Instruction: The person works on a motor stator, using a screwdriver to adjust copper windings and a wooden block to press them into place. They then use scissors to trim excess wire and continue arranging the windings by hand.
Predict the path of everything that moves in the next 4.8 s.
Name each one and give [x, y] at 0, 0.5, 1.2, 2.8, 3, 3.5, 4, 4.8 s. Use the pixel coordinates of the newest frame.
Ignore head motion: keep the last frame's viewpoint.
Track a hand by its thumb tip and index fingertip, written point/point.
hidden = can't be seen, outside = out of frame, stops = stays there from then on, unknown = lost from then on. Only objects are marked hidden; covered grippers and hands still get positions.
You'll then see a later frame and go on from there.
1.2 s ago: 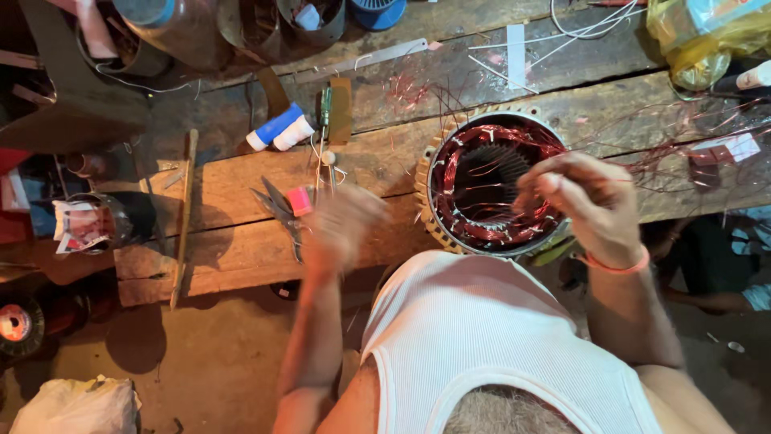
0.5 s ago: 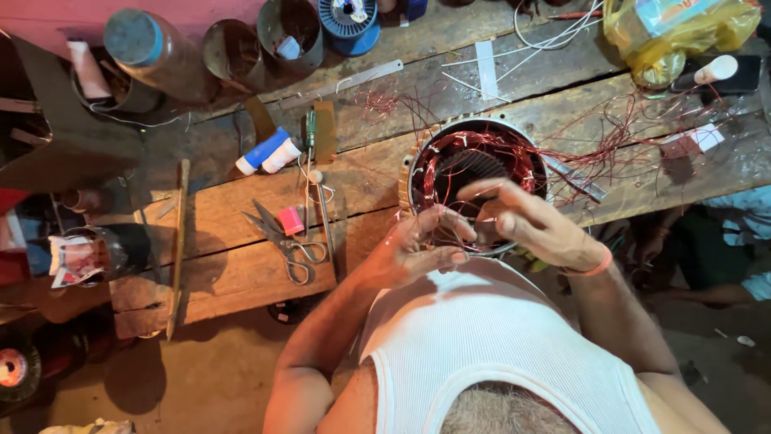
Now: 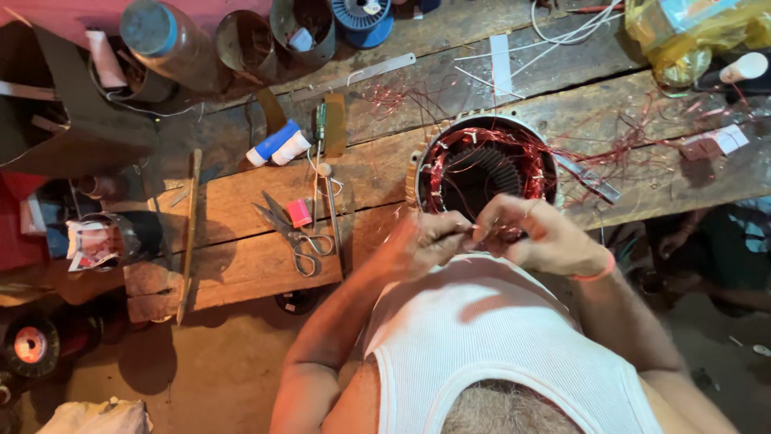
loose copper wire strands: [470, 227] [467, 198] [475, 189] [362, 218] [355, 218] [400, 229] [442, 208] [442, 200]
left hand: [461, 242]/[468, 242] [436, 219]/[447, 224] [432, 228]/[443, 217] [399, 216]/[400, 209] [387, 216]/[388, 209] [473, 223]/[468, 226] [431, 195]/[436, 200] [435, 239]/[436, 218]
right hand: [502, 249]/[488, 230] [515, 203]/[498, 204] [615, 106]/[574, 105] [756, 182]/[733, 165] [653, 240]/[626, 226] [506, 224]/[495, 171] [471, 223]/[459, 208] [502, 188]/[493, 162]

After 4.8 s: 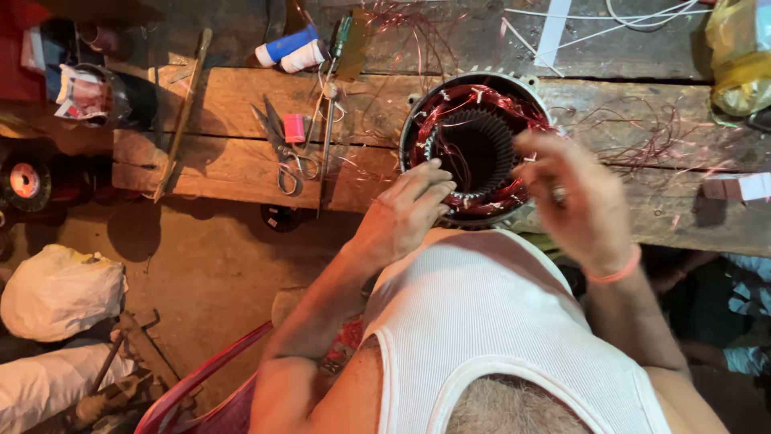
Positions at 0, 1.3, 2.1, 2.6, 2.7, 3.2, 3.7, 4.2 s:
loose copper wire strands: [460, 169] [474, 163] [480, 161] [482, 160] [485, 160] [481, 161] [469, 154] [472, 157]
left hand: [441, 208]/[448, 186] [441, 192]/[459, 168] [446, 186]/[467, 161] [443, 188]/[462, 169] [443, 189]/[461, 172] [447, 191]/[459, 179] [445, 189]/[459, 173] [452, 188]/[463, 176]
right hand: [528, 172]/[529, 141] [466, 210]/[479, 190] [466, 203]/[478, 188] [475, 207]/[478, 197] [474, 207]/[482, 200] [464, 210]/[486, 199] [461, 199]/[476, 193] [470, 202]/[477, 187]

